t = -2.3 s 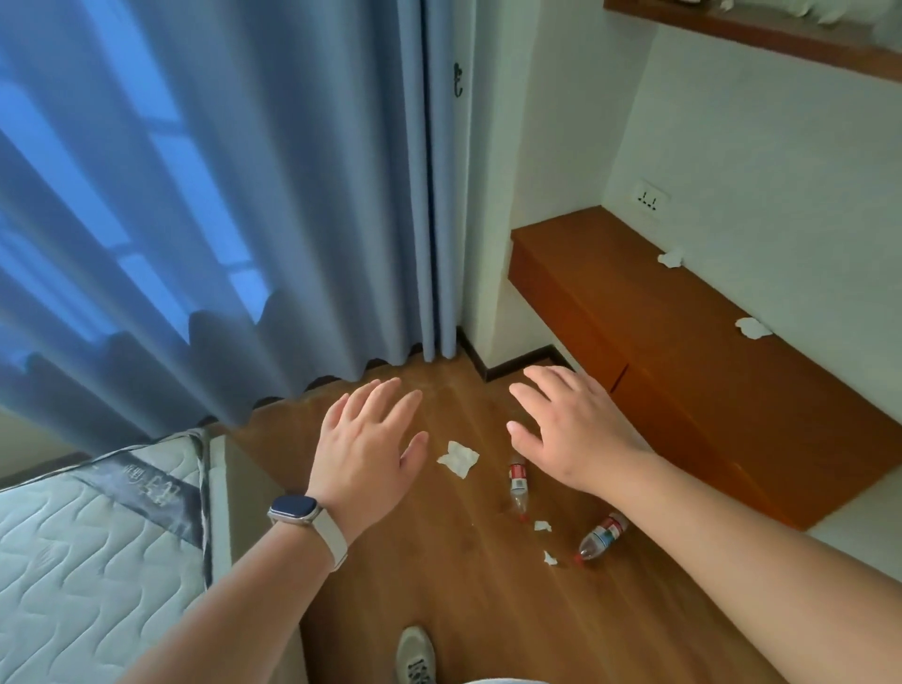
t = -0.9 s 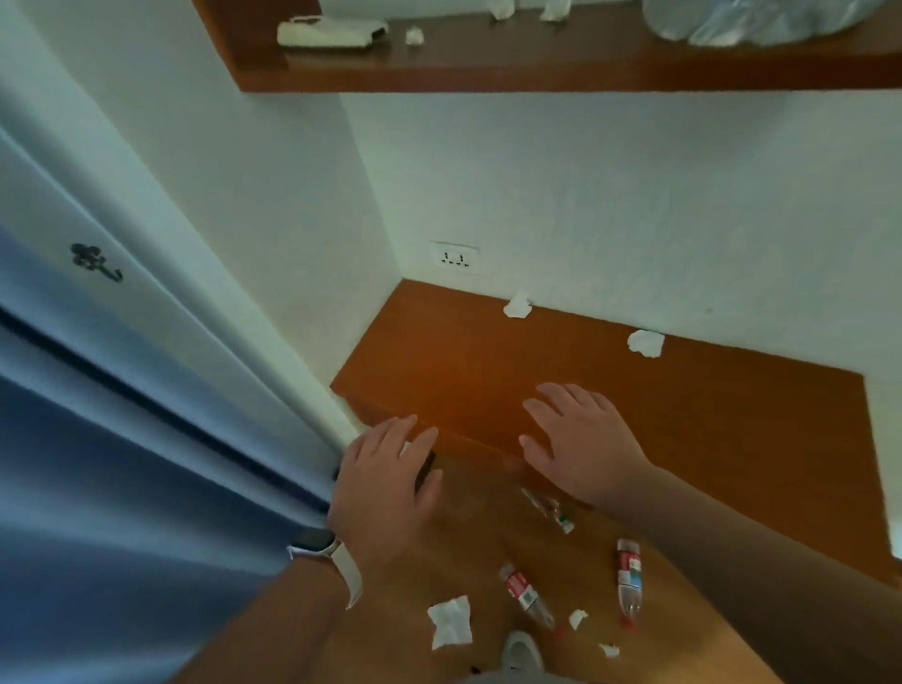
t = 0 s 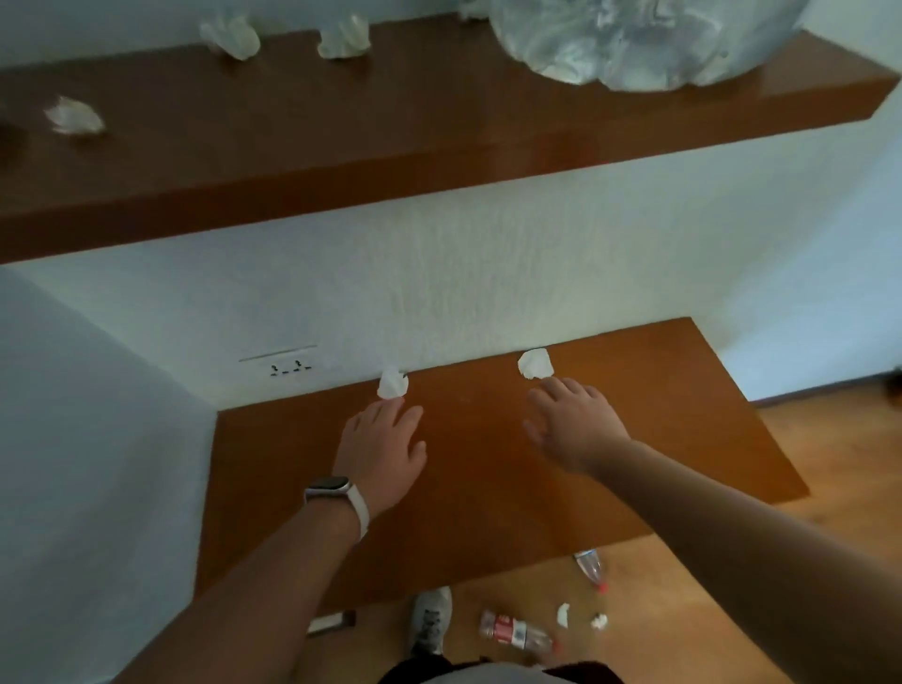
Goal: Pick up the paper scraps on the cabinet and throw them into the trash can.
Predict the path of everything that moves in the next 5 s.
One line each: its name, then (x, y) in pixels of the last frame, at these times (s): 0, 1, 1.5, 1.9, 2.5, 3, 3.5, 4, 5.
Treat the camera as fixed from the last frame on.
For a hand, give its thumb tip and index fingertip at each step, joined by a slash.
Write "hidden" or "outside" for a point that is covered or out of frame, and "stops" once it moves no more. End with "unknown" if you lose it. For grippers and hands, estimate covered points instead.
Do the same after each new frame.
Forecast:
crumpled white paper scrap: (392, 382) (401, 403) (422, 414) (538, 445) outside outside outside outside outside
crumpled white paper scrap: (536, 364) (518, 380) (522, 419) (621, 479) outside outside outside outside outside
left hand: (423, 437)/(418, 402) (395, 401)/(399, 390) (419, 408)/(421, 409) (536, 441)/(538, 436) outside outside outside outside outside
right hand: (523, 420)/(528, 397) (521, 383)/(521, 372) (520, 423)/(519, 417) (622, 482)/(617, 474) outside outside outside outside outside

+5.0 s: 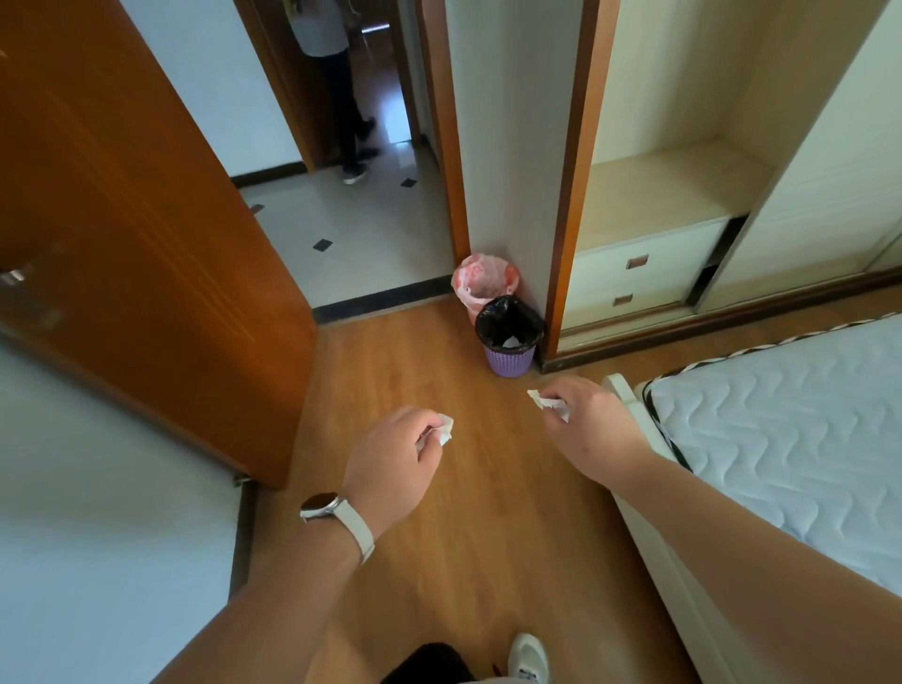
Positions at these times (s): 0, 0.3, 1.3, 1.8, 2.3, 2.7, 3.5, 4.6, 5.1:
crumpled white paper scrap: (441, 430) (439, 359) (436, 230) (469, 208) (484, 239) (493, 294) hidden hidden hidden
crumpled white paper scrap: (548, 403) (535, 344) (494, 226) (508, 212) (516, 248) (511, 300) hidden hidden hidden
left hand: (435, 431)/(444, 428) (435, 360)/(441, 358) (432, 230)/(436, 227) (466, 208)/(470, 206) (480, 239)/(483, 239) (490, 291)/(493, 293) (492, 295)/(498, 292) (490, 190)/(506, 186) (541, 225)/(565, 224)
right hand: (544, 409)/(539, 389) (533, 348)/(528, 334) (493, 225)/(492, 224) (507, 210)/(506, 212) (513, 247)/(512, 248) (512, 299)/(512, 300) (509, 308)/(517, 309) (500, 190)/(520, 198) (558, 242)/(587, 247)

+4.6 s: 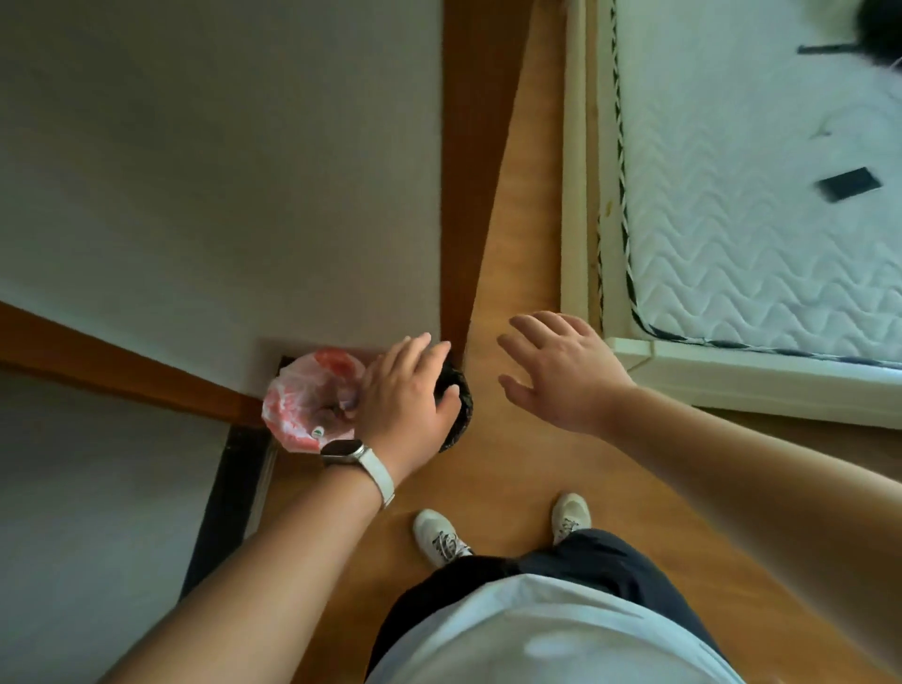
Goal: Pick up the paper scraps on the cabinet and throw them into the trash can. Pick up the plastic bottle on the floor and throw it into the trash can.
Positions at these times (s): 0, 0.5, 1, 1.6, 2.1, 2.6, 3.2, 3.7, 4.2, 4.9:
left hand: (451, 386)/(439, 346) (725, 377)/(714, 332) outside outside outside outside outside outside outside outside
right hand: (501, 376)/(504, 344) (804, 377)/(801, 337) outside outside outside outside outside outside outside outside

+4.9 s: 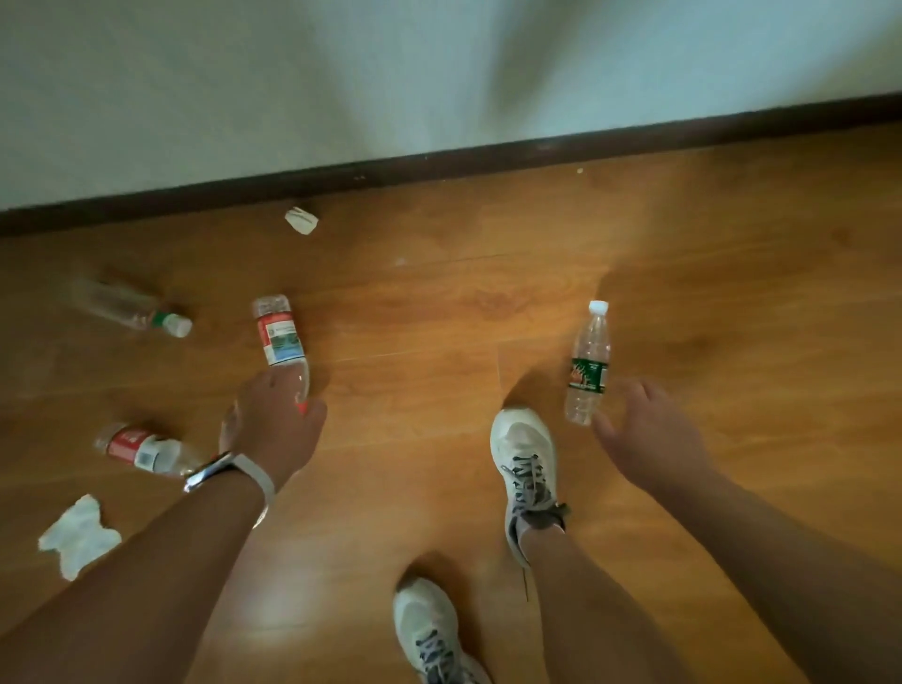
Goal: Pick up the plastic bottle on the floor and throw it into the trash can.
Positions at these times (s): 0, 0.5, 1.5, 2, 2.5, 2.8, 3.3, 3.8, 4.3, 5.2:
red-capped plastic bottle with red and blue label: (282, 346) (280, 345) (331, 351) (342, 383) (304, 441) hidden hidden hidden hidden hidden
white-capped plastic bottle with green label: (589, 365) (590, 361) (502, 354) (516, 363) (713, 452) hidden hidden hidden hidden hidden
left hand: (319, 392)/(305, 401) (309, 355)/(268, 336) (354, 371)/(328, 346) (371, 412)/(333, 367) (369, 682)/(171, 434) unknown
right hand: (593, 407)/(618, 392) (562, 377)/(606, 346) (487, 383)/(508, 340) (497, 399)/(527, 338) (683, 649)/(854, 393) unknown

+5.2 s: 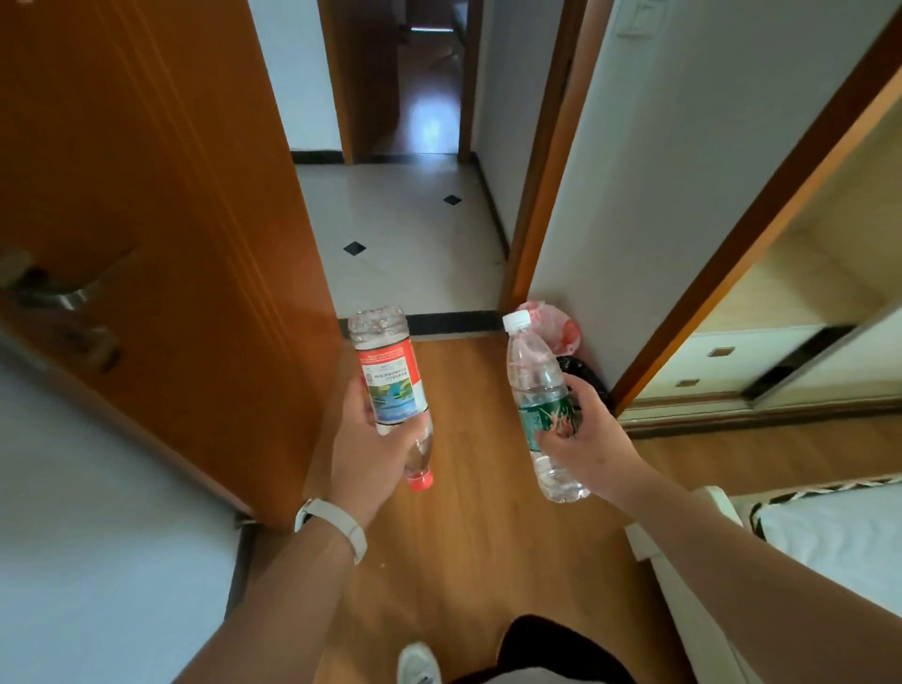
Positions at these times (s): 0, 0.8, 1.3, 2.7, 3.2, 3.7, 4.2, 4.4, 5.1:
red-capped plastic bottle with red and blue label: (393, 391) (494, 239) (547, 211) (544, 268) (540, 322) (533, 330) (533, 330) hidden hidden
white-capped plastic bottle with green label: (544, 409) (589, 270) (635, 251) (576, 281) (564, 320) (553, 317) (553, 317) (553, 317) hidden
left hand: (427, 411)/(386, 372) (518, 249)/(495, 216) (564, 221)/(550, 192) (547, 269)/(551, 259) (541, 321)/(539, 318) (542, 317)/(548, 315) (551, 268)/(559, 268) (552, 242)/(561, 239) (577, 217)/(594, 219)
right hand: (529, 433)/(549, 376) (578, 282)/(601, 258) (624, 260)/(646, 247) (562, 280)/(584, 286) (552, 320)/(576, 323) (550, 337)/(565, 335) (564, 280)/(573, 284) (568, 248)/(575, 257) (586, 215)/(604, 229)

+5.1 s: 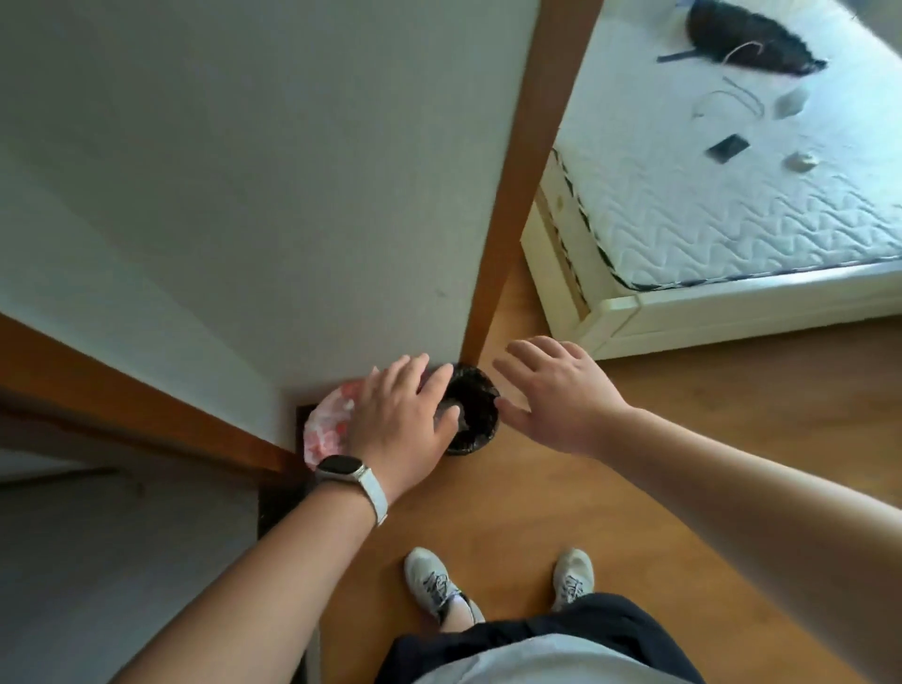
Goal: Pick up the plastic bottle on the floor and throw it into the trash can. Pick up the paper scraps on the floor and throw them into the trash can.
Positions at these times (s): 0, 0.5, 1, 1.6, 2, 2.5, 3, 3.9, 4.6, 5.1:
left hand: (449, 409)/(441, 373) (772, 442)/(747, 401) outside outside outside outside outside outside outside outside
right hand: (496, 399)/(498, 367) (854, 468)/(838, 425) outside outside outside outside outside outside outside outside

